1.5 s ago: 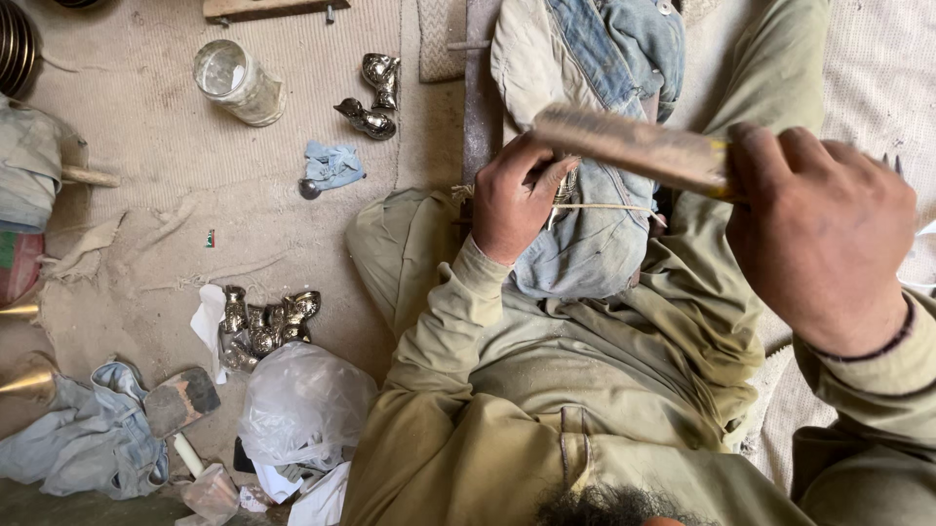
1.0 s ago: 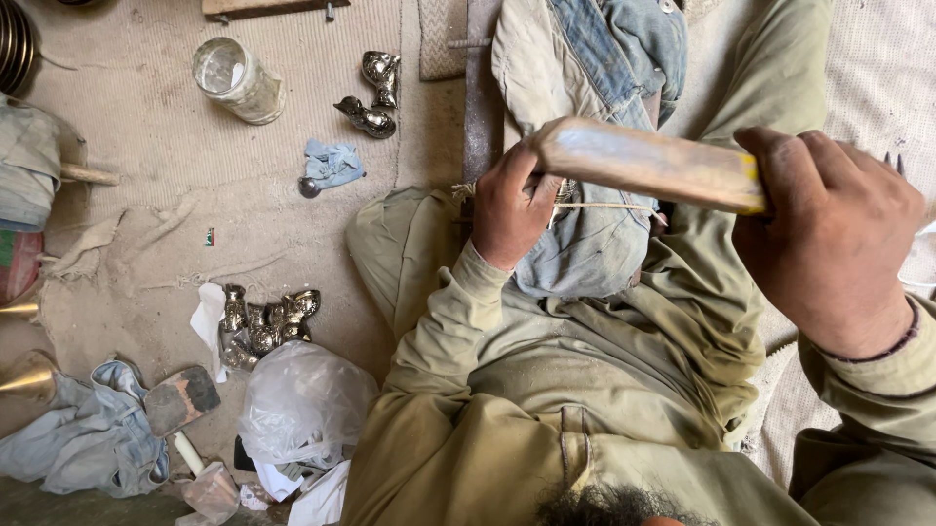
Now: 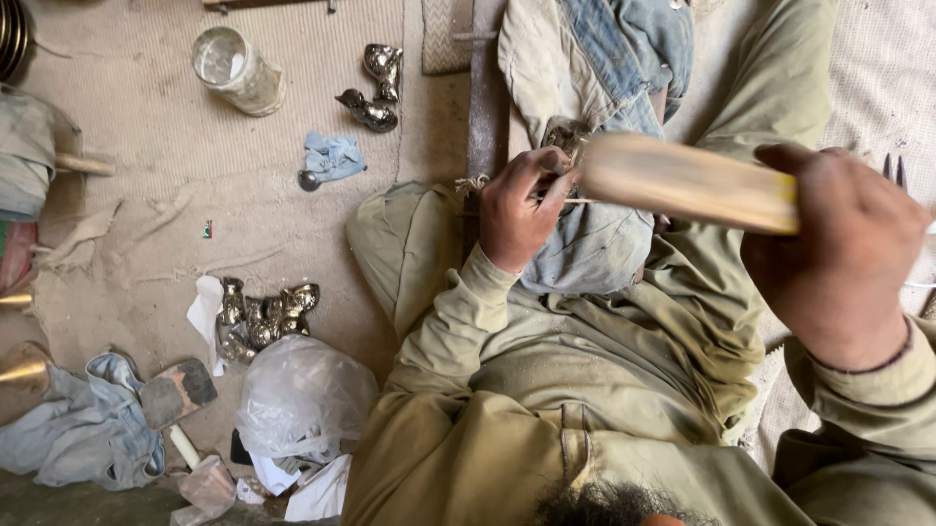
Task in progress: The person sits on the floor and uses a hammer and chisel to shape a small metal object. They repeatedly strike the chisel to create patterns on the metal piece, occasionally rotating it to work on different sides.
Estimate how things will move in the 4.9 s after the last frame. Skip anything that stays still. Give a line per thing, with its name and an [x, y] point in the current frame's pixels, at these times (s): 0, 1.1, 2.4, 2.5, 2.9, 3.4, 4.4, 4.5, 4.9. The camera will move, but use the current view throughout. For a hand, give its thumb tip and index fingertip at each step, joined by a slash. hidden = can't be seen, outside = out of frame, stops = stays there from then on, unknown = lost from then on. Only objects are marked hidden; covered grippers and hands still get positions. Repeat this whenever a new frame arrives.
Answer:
wooden mallet with yellow handle: [731, 191] [684, 198] stops
small steel chisel: [550, 172] [492, 181] [521, 187] [520, 187] [520, 189] [553, 225] [563, 229] stops
engraved metal figurine: [565, 155] [557, 167] [593, 148] [595, 148] [594, 150] [599, 148] [613, 159] [618, 165] [615, 177]
left hand: [574, 174]/[562, 151] [525, 177]/[511, 171] [541, 180]/[534, 171] [541, 179]/[535, 170] [541, 180]/[536, 169] [565, 217]/[562, 199] [567, 218]/[582, 207] stops
right hand: [760, 184]/[762, 163] [569, 142]/[573, 124] [642, 131]/[622, 100] [642, 133]/[622, 102] [646, 144]/[625, 100] [641, 150]/[629, 107] [677, 174]/[681, 155] [679, 192]/[689, 168] [674, 202]/[697, 183]

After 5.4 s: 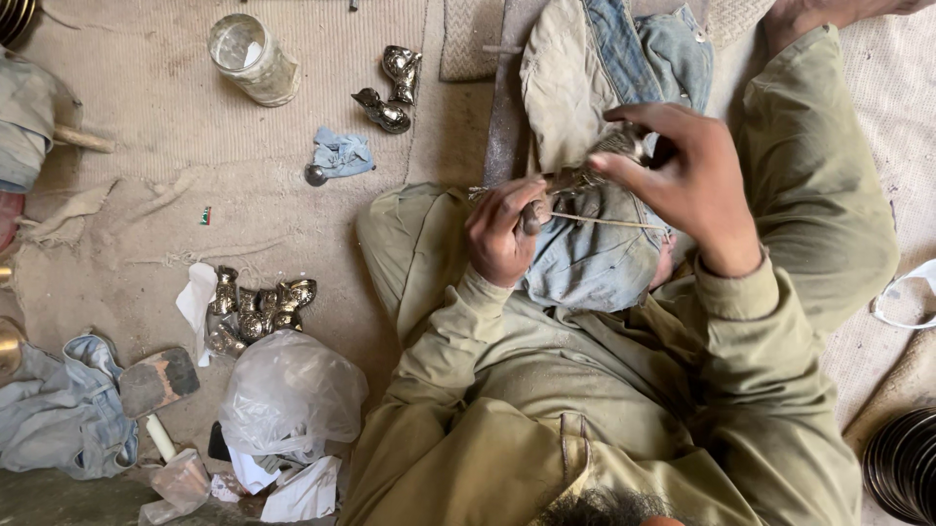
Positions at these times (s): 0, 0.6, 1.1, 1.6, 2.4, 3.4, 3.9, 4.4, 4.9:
wooden mallet with yellow handle: hidden hidden [723, 237] [723, 237] [723, 237] [743, 178] [739, 230] [786, 219] [773, 214]
small steel chisel: [535, 216] [558, 215] [569, 154] [640, 125] [603, 162] [561, 202] [585, 217] stops
engraved metal figurine: [603, 158] [565, 180] [578, 177] [585, 197] [589, 213] [581, 182] stops
white knotted cord: [585, 219] [585, 219] [589, 192] [612, 181] [605, 212] stops
left hand: [540, 204]/[537, 186] [559, 218]/[556, 207] [566, 164]/[570, 146] [632, 132]/[626, 121] [599, 171]/[604, 152] [576, 224]/[573, 196] [595, 237]/[594, 202] stops
right hand: [595, 167]/[614, 114] [545, 148]/[582, 134] [584, 211]/[589, 177] [599, 177]/[612, 168] [710, 188]/[715, 183] [712, 193]/[775, 138] [699, 247]/[728, 210] [744, 233]/[748, 178] [747, 233]/[743, 184]

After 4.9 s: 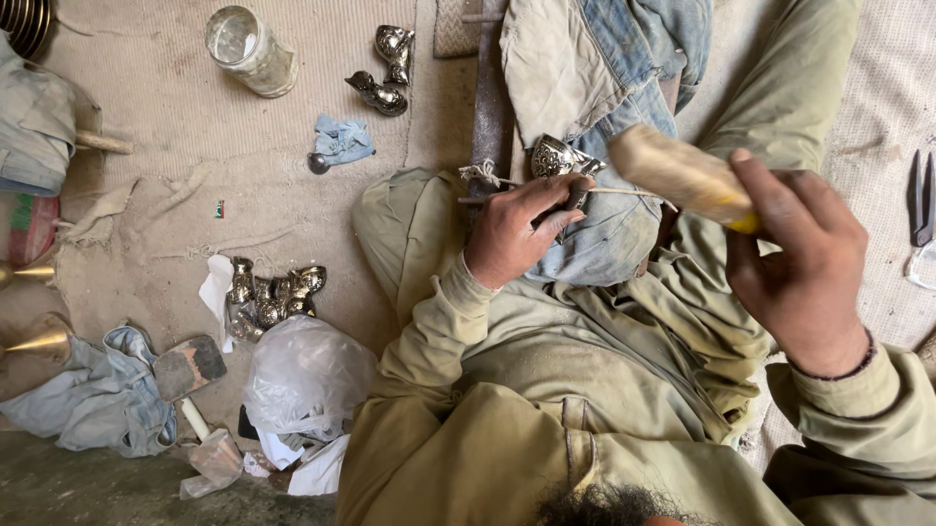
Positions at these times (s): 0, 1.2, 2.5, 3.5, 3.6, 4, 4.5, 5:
small steel chisel: [576, 196] [572, 194] [579, 196] [590, 190] [593, 188] [602, 186] stops
left hand: [580, 217]/[576, 180] [580, 216]/[577, 178] [581, 221]/[584, 178] [588, 218]/[597, 169] [590, 219]/[601, 169] [591, 216]/[604, 171] stops
right hand: [737, 211]/[725, 158] [746, 215]/[718, 166] [728, 208]/[729, 160] [720, 210]/[730, 166] [733, 208]/[730, 163] [734, 215]/[737, 172] [740, 217]/[747, 188] [743, 213]/[740, 183]

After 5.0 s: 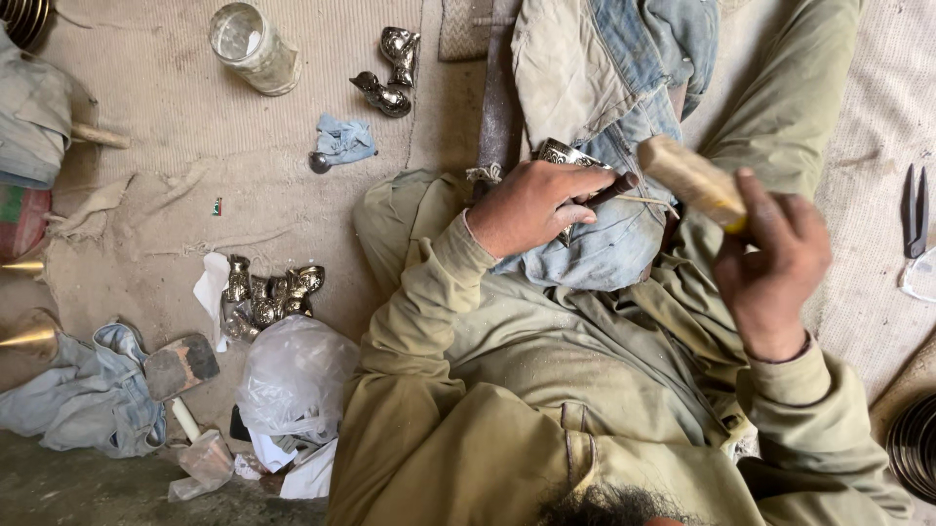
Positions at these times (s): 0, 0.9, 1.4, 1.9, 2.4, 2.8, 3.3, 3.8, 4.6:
wooden mallet with yellow handle: [720, 202] [681, 202] [714, 165] [682, 181] [693, 175] [722, 153] [689, 184] [686, 179] [670, 233]
small steel chisel: [611, 190] [554, 186] [560, 186] [561, 184] [562, 183] [556, 183] [555, 190] [559, 186] [557, 230]
engraved metal figurine: [566, 159] [563, 194] stops
left hand: [597, 217]/[613, 171] [568, 215]/[566, 172] [573, 220]/[570, 173] [573, 219]/[571, 173] [572, 217]/[570, 169] [568, 217]/[566, 175] [564, 219]/[566, 173] [567, 216]/[570, 167] [573, 242]/[564, 221]
right hand: [745, 219]/[744, 189] [690, 233]/[692, 178] [732, 190]/[713, 137] [739, 184]/[711, 137] [741, 176]/[700, 142] [757, 178]/[724, 128] [739, 200]/[701, 159] [730, 185]/[691, 149] [652, 262]/[666, 210]

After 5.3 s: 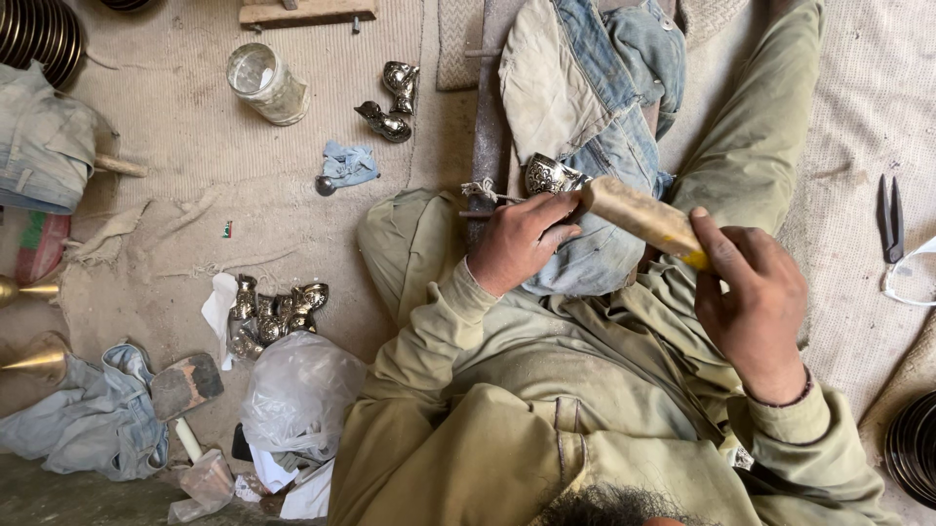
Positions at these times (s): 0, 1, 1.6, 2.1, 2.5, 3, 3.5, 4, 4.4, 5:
wooden mallet with yellow handle: [680, 237] [696, 220] [722, 218] [696, 218] [696, 219] [677, 220] [676, 218] [688, 219] stops
right hand: [709, 264]/[707, 212] [719, 252]/[717, 200] [721, 234]/[738, 193] [713, 240]/[712, 191] [715, 247]/[709, 197] [716, 237]/[694, 195] [714, 238]/[702, 195] [719, 238]/[702, 192] [717, 234]/[711, 190] [717, 240]/[703, 194]

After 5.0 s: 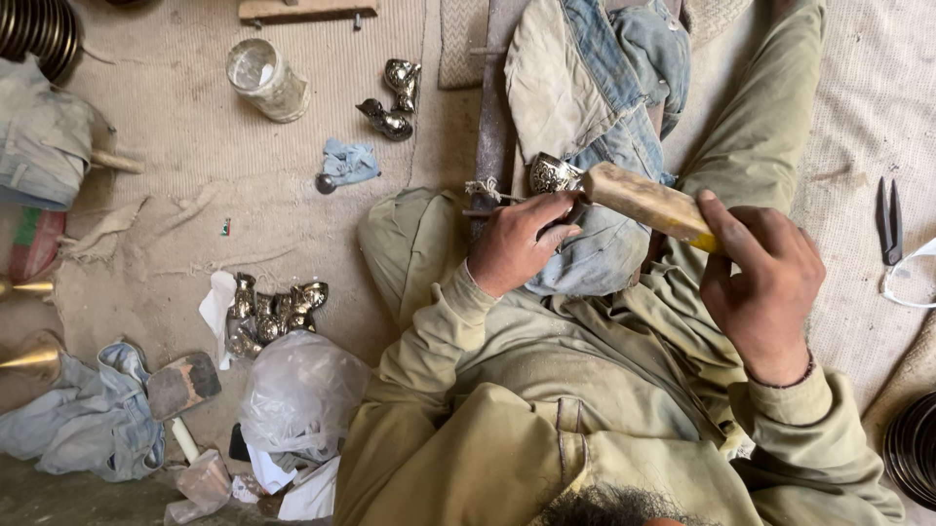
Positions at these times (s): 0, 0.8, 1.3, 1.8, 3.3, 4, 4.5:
wooden mallet with yellow handle: [687, 221] [681, 221] [702, 229] [678, 234] [678, 240] [681, 247] [676, 252]
small steel chisel: [573, 210] [574, 213] [575, 217] [573, 216] [566, 227] [561, 232] [560, 233]
left hand: [577, 233]/[575, 199] [579, 234]/[575, 200] [579, 234]/[579, 201] [578, 236]/[584, 205] [574, 244]/[567, 217] stops
right hand: [720, 241]/[707, 195] [726, 249]/[719, 199] [730, 247]/[719, 207] [724, 264]/[715, 213] [710, 261]/[687, 212] [719, 249]/[691, 215] [709, 265]/[682, 221]

